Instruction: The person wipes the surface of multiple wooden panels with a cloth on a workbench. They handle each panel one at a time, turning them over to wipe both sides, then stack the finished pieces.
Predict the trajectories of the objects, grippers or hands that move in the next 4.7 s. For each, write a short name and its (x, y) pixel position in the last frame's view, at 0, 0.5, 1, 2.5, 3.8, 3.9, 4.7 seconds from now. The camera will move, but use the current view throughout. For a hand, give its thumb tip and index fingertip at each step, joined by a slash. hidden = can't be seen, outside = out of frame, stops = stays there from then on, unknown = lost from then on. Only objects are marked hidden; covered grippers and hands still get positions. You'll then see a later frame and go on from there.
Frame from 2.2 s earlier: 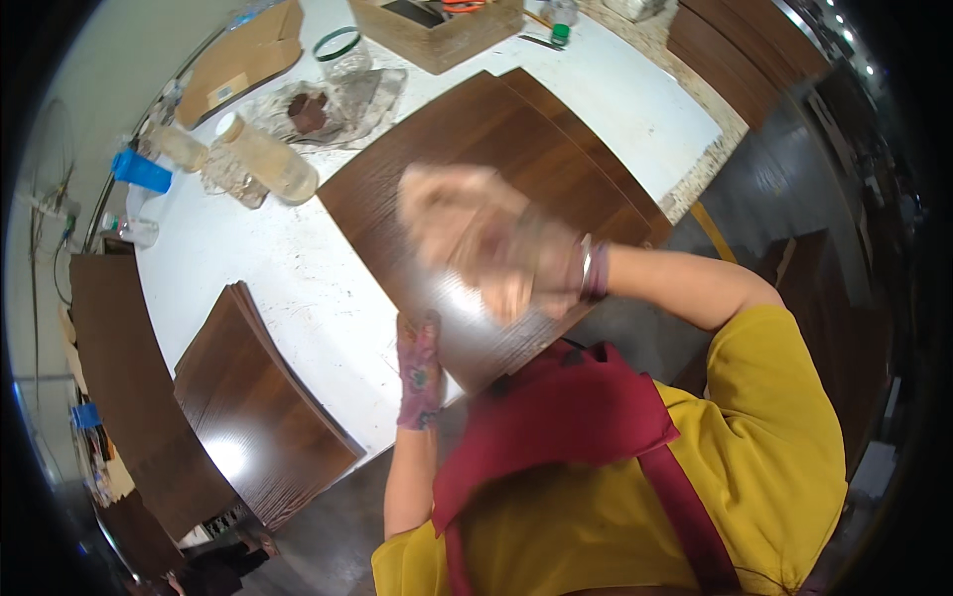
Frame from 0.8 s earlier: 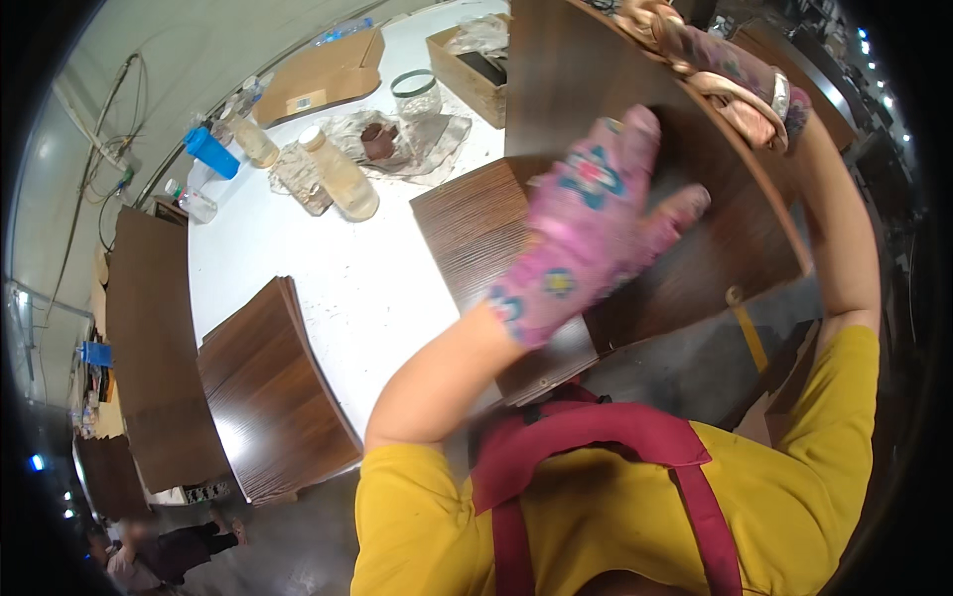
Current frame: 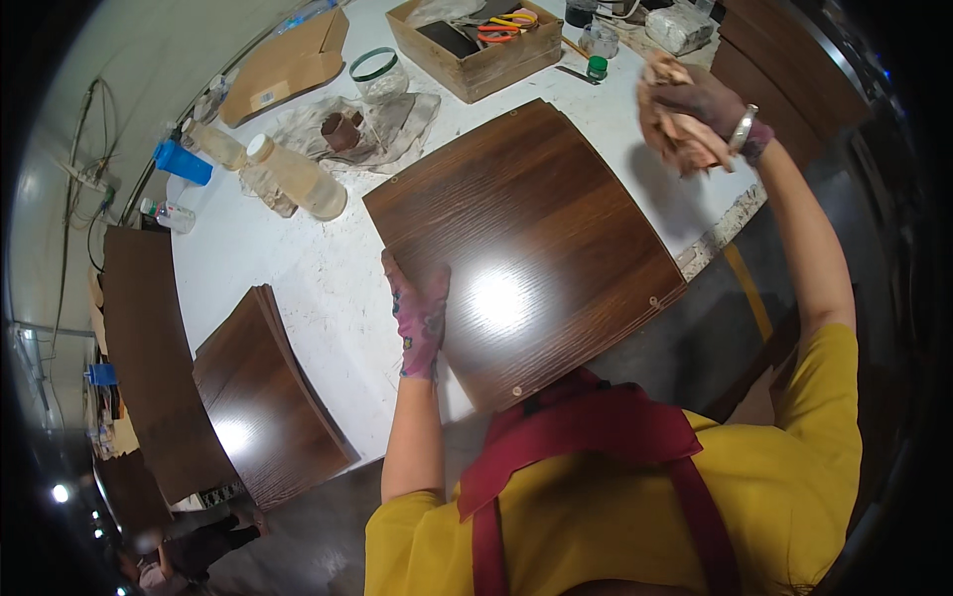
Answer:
peach wiping cloth: (677, 122) (530, 103) (543, 149) (511, 238) stops
left hand: (442, 265)/(389, 253) (432, 269)/(396, 256) (434, 263)/(398, 250) (449, 276)/(431, 249) (445, 277)/(436, 262) stops
right hand: (652, 103)/(647, 104) (467, 135)/(471, 140) (499, 193)/(491, 187) (362, 117)/(355, 116) (389, 60)/(389, 52) (392, 57)/(393, 47) (367, 71)/(371, 65)

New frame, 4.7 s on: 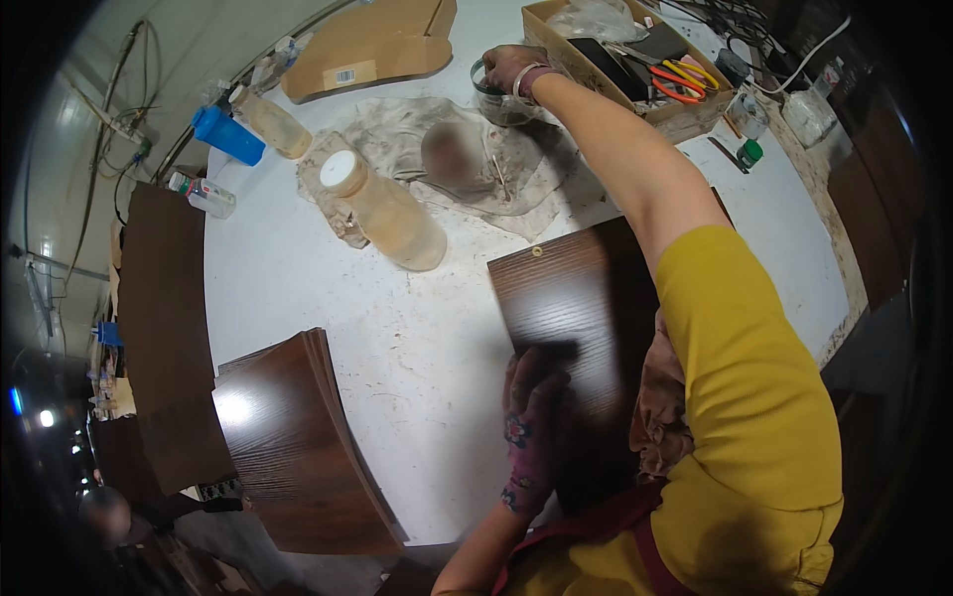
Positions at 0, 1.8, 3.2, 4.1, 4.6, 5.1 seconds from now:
peach wiping cloth: (660, 402) (663, 276) (686, 493) (784, 450) (722, 489) (761, 448)
dark wooden panel: (610, 340) (610, 340) (610, 340) (632, 342) (633, 361) (648, 353)
left hand: (564, 394)/(557, 375) (516, 352)/(498, 324) (532, 356)/(506, 325) (524, 352)/(498, 316) (629, 235)/(608, 186) (643, 231)/(610, 195)
right hand: (485, 78)/(488, 70) (638, 240)/(631, 230) (666, 461)/(657, 440) (796, 414)/(804, 395) (689, 485)/(683, 471) (735, 450)/(738, 430)

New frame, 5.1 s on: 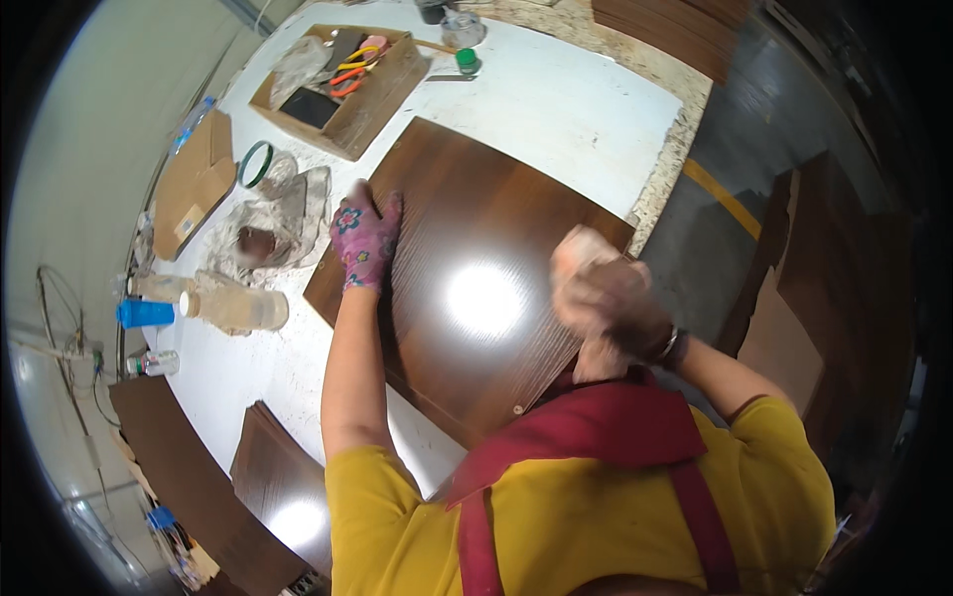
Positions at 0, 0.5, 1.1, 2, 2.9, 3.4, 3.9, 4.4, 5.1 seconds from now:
peach wiping cloth: (596, 295) (552, 248) (339, 446) (278, 509) (337, 522) (291, 507) (298, 507) (381, 527) (373, 453)
dark wooden panel: (469, 276) (438, 301) (380, 341) stops
dark wooden panel: (280, 484) (280, 484) (315, 483) (333, 506) (328, 498) (340, 507) (335, 513) (336, 506) (310, 546)
left hand: (393, 195)/(359, 188) (351, 284)/(314, 264) (324, 551)/(321, 559) (383, 563)/(383, 554) (379, 568)/(381, 555) (379, 567)/(380, 551) (376, 568)/(378, 552) (378, 565)/(376, 551) outside
right hand: (601, 308)/(585, 289) (550, 211)/(522, 211) (307, 440)/(316, 432) (291, 521)/(289, 515) (308, 496)/(305, 507) (312, 523)/(305, 522) (312, 521)/(307, 521) (385, 519)/(369, 526) (325, 455)/(328, 444)

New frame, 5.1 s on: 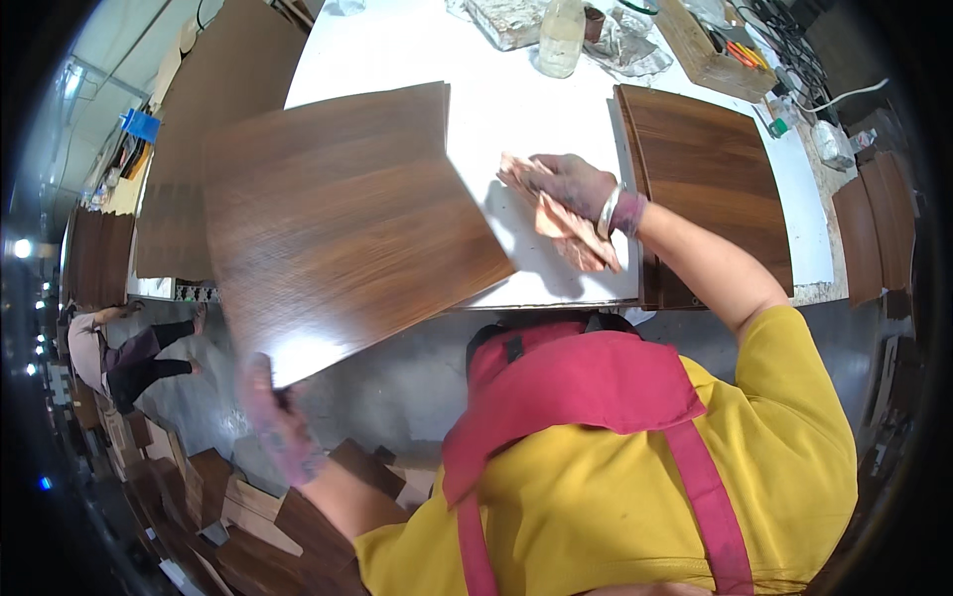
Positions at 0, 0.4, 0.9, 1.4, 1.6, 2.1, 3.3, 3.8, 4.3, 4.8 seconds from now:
peach wiping cloth: (558, 216) (622, 145) (700, 272) (808, 281) (824, 264) (751, 218) (641, 147) (332, 289) (320, 187) (472, 150)
dark wooden panel: (354, 231) (491, 106) (597, 199) (704, 215) (707, 220) (692, 213) (702, 177) stops
dark wooden panel: (356, 198) (356, 198) (356, 198) (356, 198) (356, 198) (356, 198) (356, 198) (356, 198) (356, 198) (396, 224)
left hand: (261, 356)/(265, 343) (514, 230)/(503, 179) (421, 196)/(392, 153) (597, 166)/(591, 176) (626, 161)/(618, 172) (615, 174)/(601, 185) (372, 220)/(348, 202) (281, 275)/(268, 271) (281, 283)/(266, 275) (321, 328)/(319, 311)
right hand: (523, 168)/(510, 170) (559, 60)/(547, 100) (651, 261)/(627, 253) (781, 226)/(773, 235) (815, 223)/(819, 230) (734, 236)/(736, 204) (643, 136)/(629, 106) (342, 287)/(318, 282) (318, 198)/(303, 186) (457, 126)/(455, 113)

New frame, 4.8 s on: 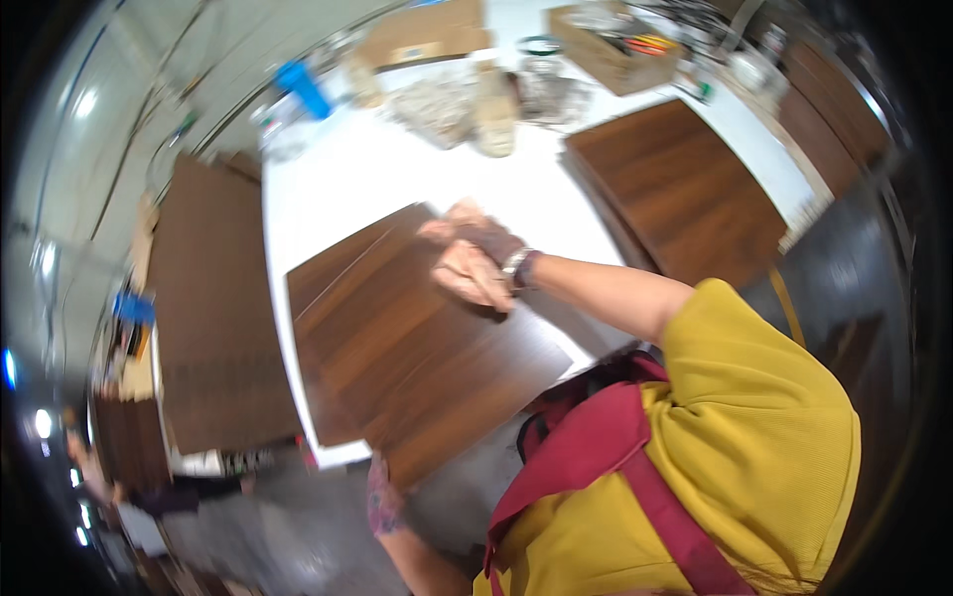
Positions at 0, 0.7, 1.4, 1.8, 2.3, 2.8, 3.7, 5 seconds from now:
peach wiping cloth: (469, 261) (729, 143) (686, 144) (667, 122) (635, 146) (626, 142) (763, 182) (721, 164)
dark wooden panel: (424, 350) (680, 228) (661, 227) (661, 225) (673, 221) (664, 218) (685, 217) (667, 235)
left hand: (388, 463)/(379, 447) (636, 288)/(626, 277) (599, 202)/(598, 211) (605, 208)/(593, 199) (610, 198)/(602, 194) (614, 199)/(605, 190) (655, 118)/(636, 90) (660, 126)/(643, 109)
right hand: (448, 245)/(439, 231) (736, 123)/(720, 116) (684, 144)/(679, 133) (645, 117)/(636, 115) (631, 139)/(614, 129) (619, 141)/(606, 135) (760, 170)/(753, 159) (717, 163)/(707, 147)

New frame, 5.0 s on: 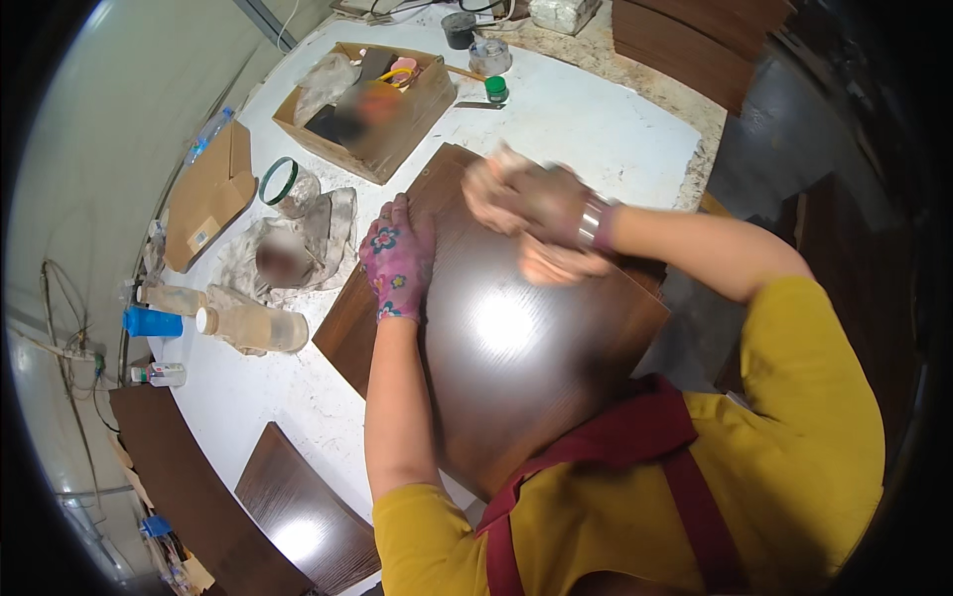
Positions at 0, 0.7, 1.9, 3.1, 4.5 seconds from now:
peach wiping cloth: (524, 216) (548, 262) (444, 299) (345, 280) (464, 172)
dark wooden panel: (499, 328) (488, 337) (488, 337) (488, 337) (480, 325)
clear bottle with white cap: (256, 326) (256, 326) (286, 311) (244, 336) (244, 336)
left hand: (423, 215)/(397, 199) (247, 428)/(239, 411) (340, 291)/(344, 266) (386, 381)/(356, 364) (389, 381)/(377, 362)
right hand: (518, 219)/(496, 205) (528, 241)/(504, 195) (428, 260)/(390, 274) (355, 292)/(343, 272) (463, 175)/(455, 154)

